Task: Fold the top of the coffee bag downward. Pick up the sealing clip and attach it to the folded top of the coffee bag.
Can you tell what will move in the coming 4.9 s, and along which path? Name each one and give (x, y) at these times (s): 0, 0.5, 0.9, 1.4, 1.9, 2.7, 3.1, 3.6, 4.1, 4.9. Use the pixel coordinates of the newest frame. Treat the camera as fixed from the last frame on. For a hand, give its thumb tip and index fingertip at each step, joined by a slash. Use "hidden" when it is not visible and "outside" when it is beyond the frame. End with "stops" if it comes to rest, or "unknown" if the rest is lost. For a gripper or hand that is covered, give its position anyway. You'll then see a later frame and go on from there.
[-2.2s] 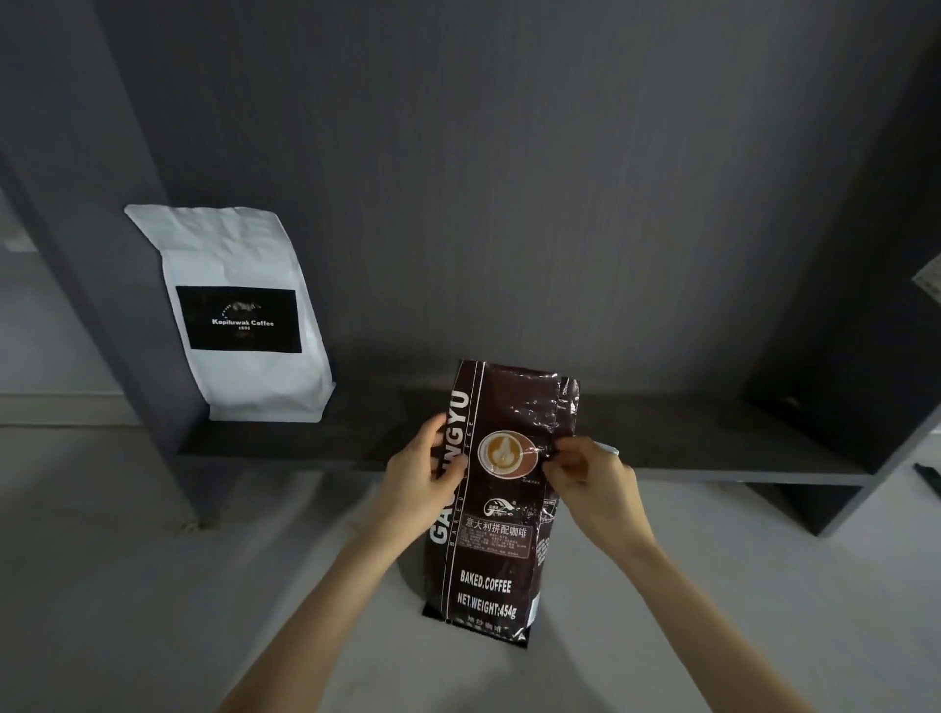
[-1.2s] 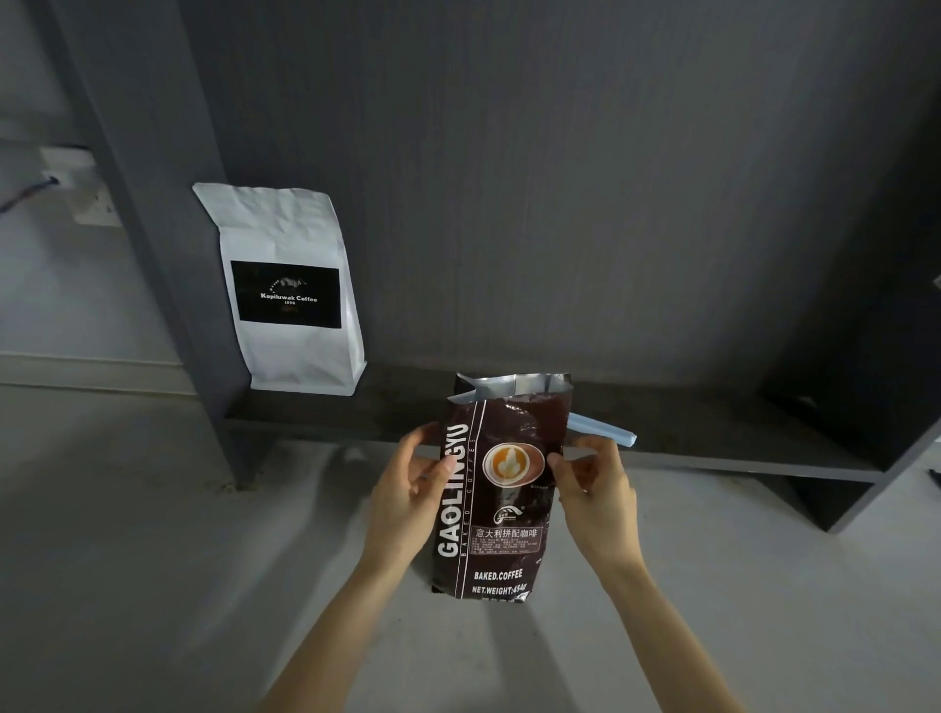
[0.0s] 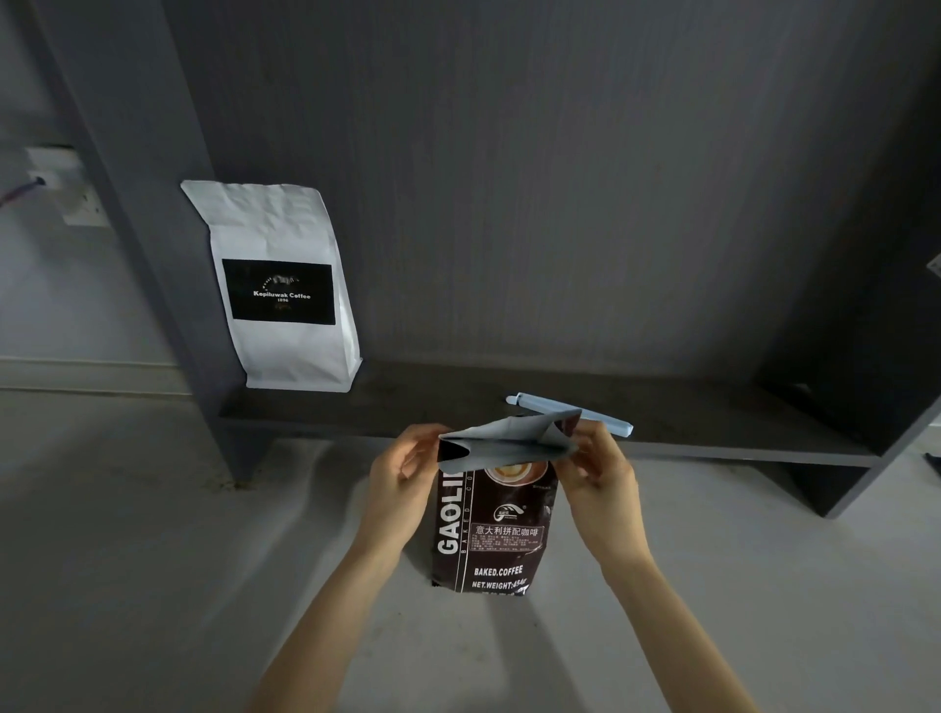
light blue sealing clip: (570, 412) (570, 412) (570, 412) (570, 412) (570, 412) (566, 412) (564, 420) (561, 410) (540, 458) (529, 473)
left hand: (436, 452)/(457, 437) (442, 436)/(466, 440) (464, 480)/(464, 416) (472, 482)/(470, 457) (462, 484)/(468, 466) (459, 479)/(464, 461) (459, 479)/(465, 462) (471, 475)/(462, 428) (464, 447)/(480, 441) (449, 439)/(479, 449)
right hand: (558, 462)/(551, 441) (582, 452)/(545, 455) (536, 481)/(537, 440) (538, 482)/(542, 461) (546, 484)/(546, 479) (595, 429)/(592, 401) (597, 433)/(590, 418) (594, 437)/(582, 418) (564, 481)/(560, 461) (555, 491)/(546, 454)

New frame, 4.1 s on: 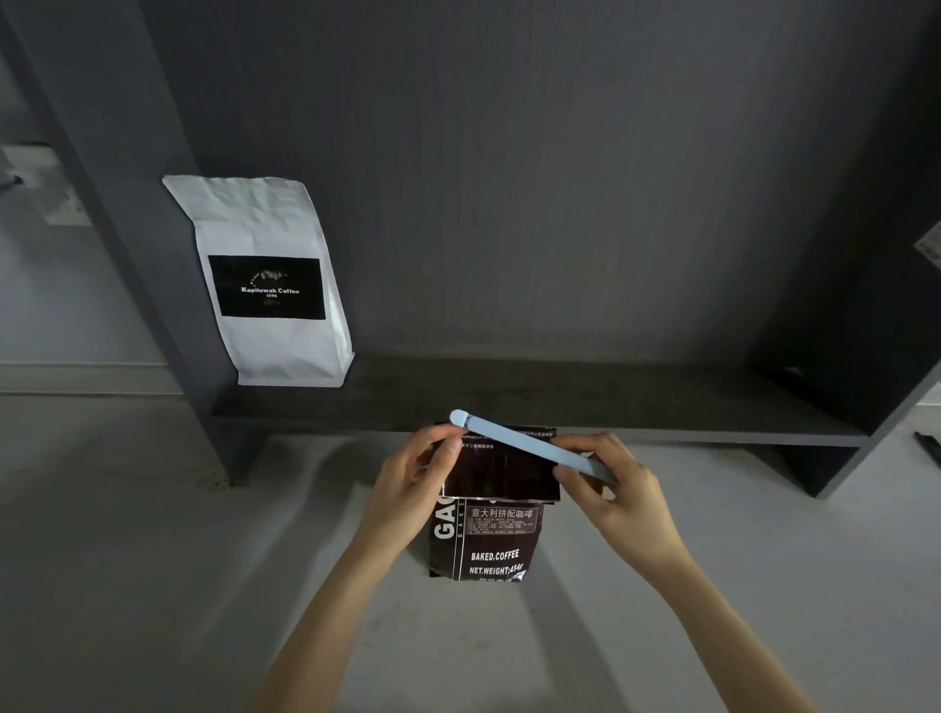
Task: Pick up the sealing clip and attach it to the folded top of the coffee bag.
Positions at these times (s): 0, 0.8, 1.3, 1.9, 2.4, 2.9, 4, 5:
light blue sealing clip: (532, 445) (521, 460) (519, 466) (529, 453) (559, 436) (496, 459) stops
left hand: (457, 437)/(472, 430) (441, 430)/(472, 439) (437, 424)/(468, 439) (450, 430)/(468, 420) (452, 459)/(427, 400) (453, 477)/(457, 447) (445, 455)/(443, 426) (445, 458)/(446, 440)
right hand: (557, 468)/(553, 448) (548, 478)/(539, 442) (546, 488)/(540, 459) (599, 472)/(589, 454) (612, 459)/(610, 443) (555, 461)/(545, 436) (555, 460)/(547, 439) (559, 461)/(552, 441)

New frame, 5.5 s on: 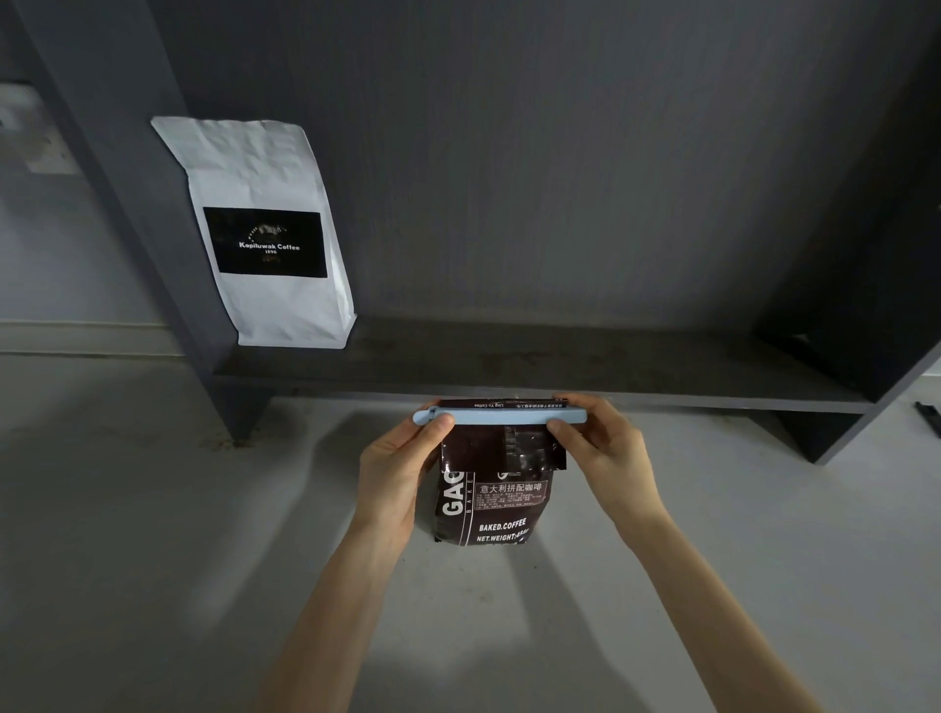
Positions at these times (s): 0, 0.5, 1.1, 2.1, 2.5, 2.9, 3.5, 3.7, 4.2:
left hand: (450, 420)/(453, 406) (448, 422)/(456, 398) (442, 415)/(441, 391) (444, 424)/(441, 389) (443, 423)/(442, 390) (445, 424)/(443, 413) (453, 424)/(437, 417) stops

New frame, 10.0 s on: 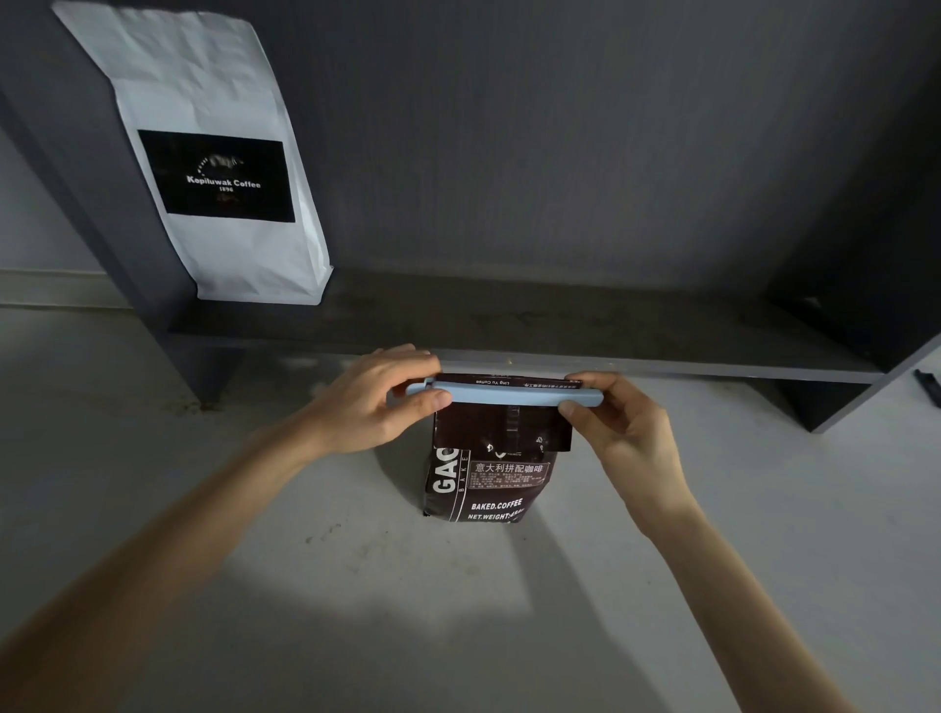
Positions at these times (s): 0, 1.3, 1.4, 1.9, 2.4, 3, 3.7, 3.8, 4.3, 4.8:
light blue sealing clip: (506, 394) (492, 395) stops
left hand: (451, 389)/(413, 399) (441, 406)/(430, 405) (441, 405)/(436, 415) (424, 399)/(417, 428) (408, 399)/(392, 424) (415, 391)/(393, 427) (408, 400)/(389, 437) (408, 401)/(389, 437) (416, 393)/(394, 432) (414, 389)/(393, 429)
right hand: (560, 403)/(566, 384) (442, 395)/(444, 371) (437, 398)/(437, 373) (420, 405)/(431, 385) (433, 395)/(426, 374) (432, 395)/(423, 369) (426, 401)/(422, 375) (426, 400)/(420, 374) (436, 397)/(415, 367) (432, 390)/(416, 367)

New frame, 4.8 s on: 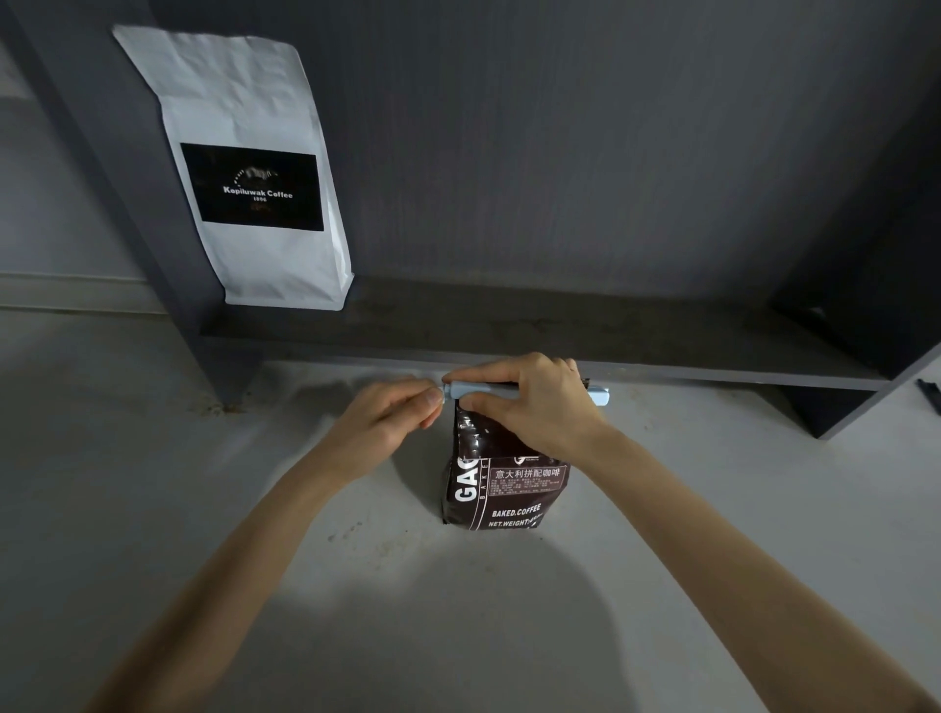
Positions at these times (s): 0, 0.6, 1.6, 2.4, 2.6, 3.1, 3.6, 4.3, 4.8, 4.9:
left hand: (443, 388)/(421, 426) (439, 384)/(423, 425) (441, 393)/(421, 428) (445, 394)/(416, 428) (447, 387)/(422, 426) (449, 394)/(426, 427) (447, 399)/(421, 431) (452, 400)/(438, 444) (463, 426)/(453, 418) (477, 444)/(460, 402)
right hand: (459, 390)/(442, 368) (452, 392)/(441, 375) (452, 394)/(443, 371) (452, 387)/(443, 368) (451, 391)/(442, 368) (453, 382)/(444, 374) (454, 380)/(443, 377) (496, 395)/(493, 374) (574, 436)/(578, 398) (566, 451)/(557, 423)

